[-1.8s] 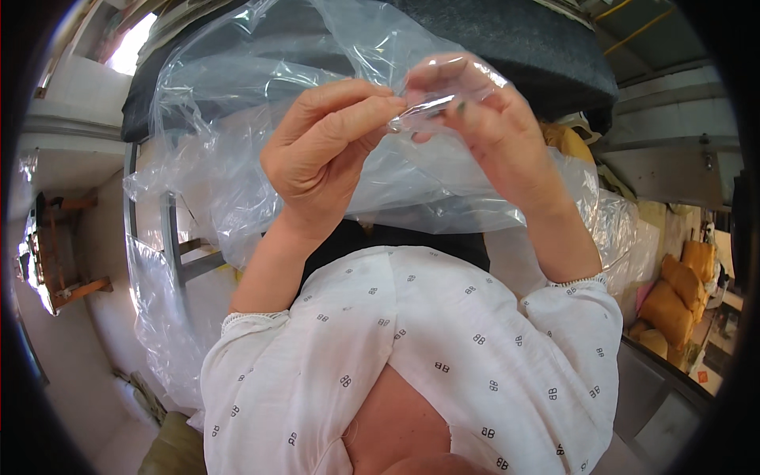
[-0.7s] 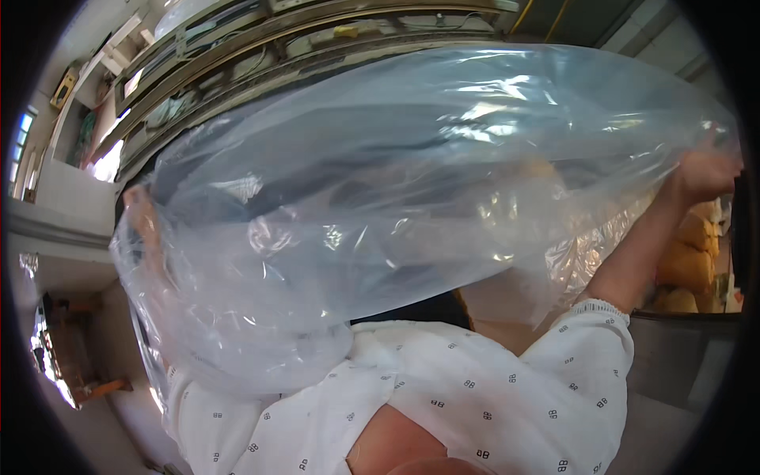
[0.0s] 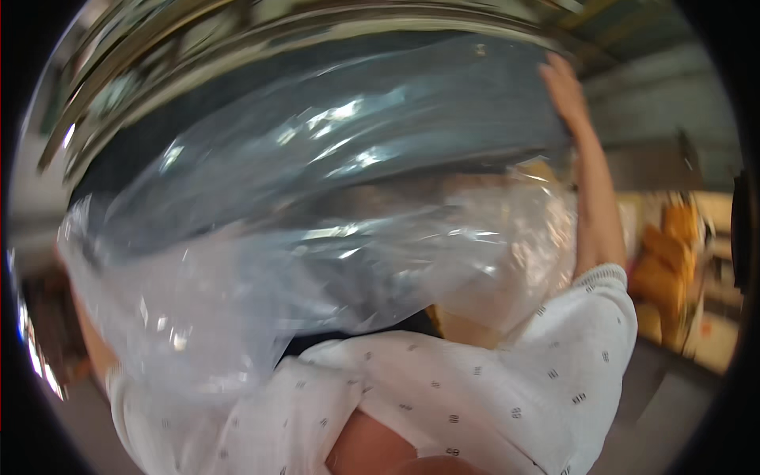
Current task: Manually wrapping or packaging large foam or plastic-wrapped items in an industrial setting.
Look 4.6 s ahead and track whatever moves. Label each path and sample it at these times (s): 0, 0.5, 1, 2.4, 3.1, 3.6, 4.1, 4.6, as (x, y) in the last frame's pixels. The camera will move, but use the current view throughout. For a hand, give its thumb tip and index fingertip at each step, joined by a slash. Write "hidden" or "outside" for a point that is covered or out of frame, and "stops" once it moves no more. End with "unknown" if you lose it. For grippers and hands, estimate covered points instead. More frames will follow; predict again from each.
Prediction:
large clear plastic bag: (315, 214) (287, 216) (243, 259) (310, 234) (321, 210) (322, 202) (314, 228) (270, 224)
left hand: (62, 224)/(62, 220) (82, 196)/(81, 198) (97, 195)/(95, 195) (84, 195)/(82, 195) (82, 209)/(80, 208) (67, 223)/(67, 222) (52, 310)/(54, 297) (48, 239)/(50, 234)
right hand: (556, 76)/(559, 63) (489, 86)/(476, 108) (355, 280)/(343, 265) (558, 225)/(537, 216) (602, 50)/(612, 52) (506, 99)/(511, 70) (481, 87)/(486, 76) (570, 5)/outside

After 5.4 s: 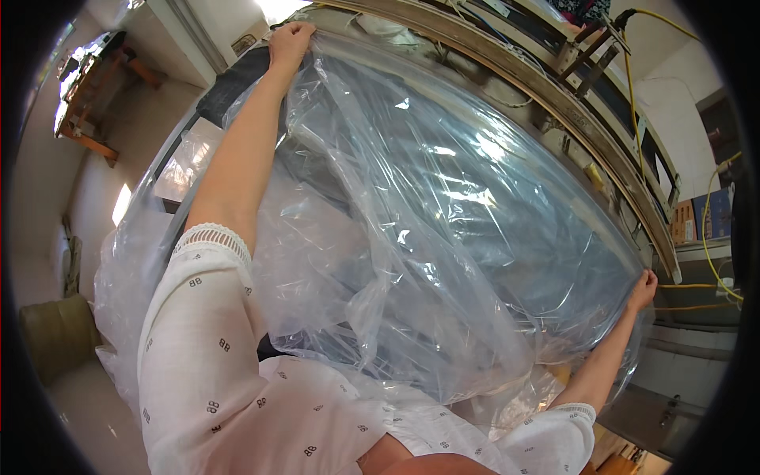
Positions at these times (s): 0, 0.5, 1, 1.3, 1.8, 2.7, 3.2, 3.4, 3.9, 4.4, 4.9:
large clear plastic bag: (416, 232) (421, 228) (409, 225) (364, 210) (416, 252) (485, 305) (478, 330) (480, 331) (448, 260) (449, 252) (456, 247)
left hand: (315, 28)/(313, 30) (284, 31)/(286, 32) (295, 28)/(296, 39) (236, 39)/(249, 44) (176, 68)/(171, 66) (259, 127)/(258, 121) (227, 265)/(227, 261) (215, 194)/(217, 188) (342, 42)/(339, 41) (349, 35)/(334, 38) (355, 40)/(343, 38)
right hand: (646, 271)/(648, 271) (653, 280)/(650, 286) (654, 276)/(655, 281) (629, 310)/(644, 305) (597, 312)/(615, 300) (589, 301)/(609, 286) (613, 268)/(616, 266) (641, 274)/(638, 273) (632, 250)/(633, 252) (632, 247)/(638, 256) (640, 253)/(636, 263)

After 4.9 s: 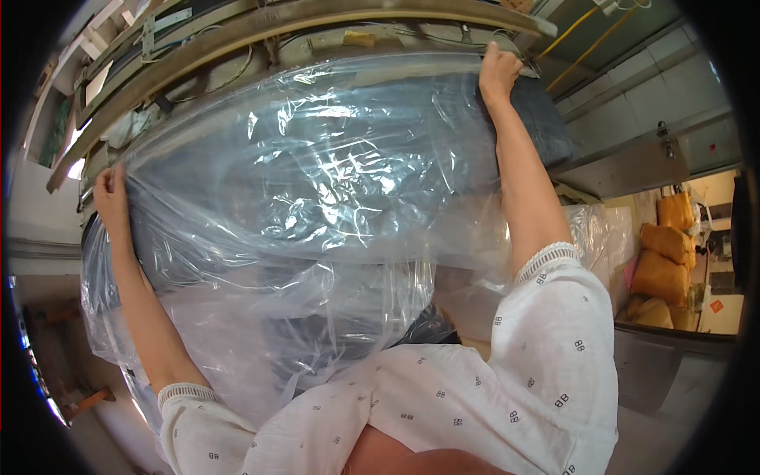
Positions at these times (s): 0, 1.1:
large clear plastic bag: (303, 220) (270, 287)
left hand: (114, 170)/(111, 175) (191, 352)/(190, 348)
right hand: (483, 47)/(492, 58) (412, 108)/(403, 82)

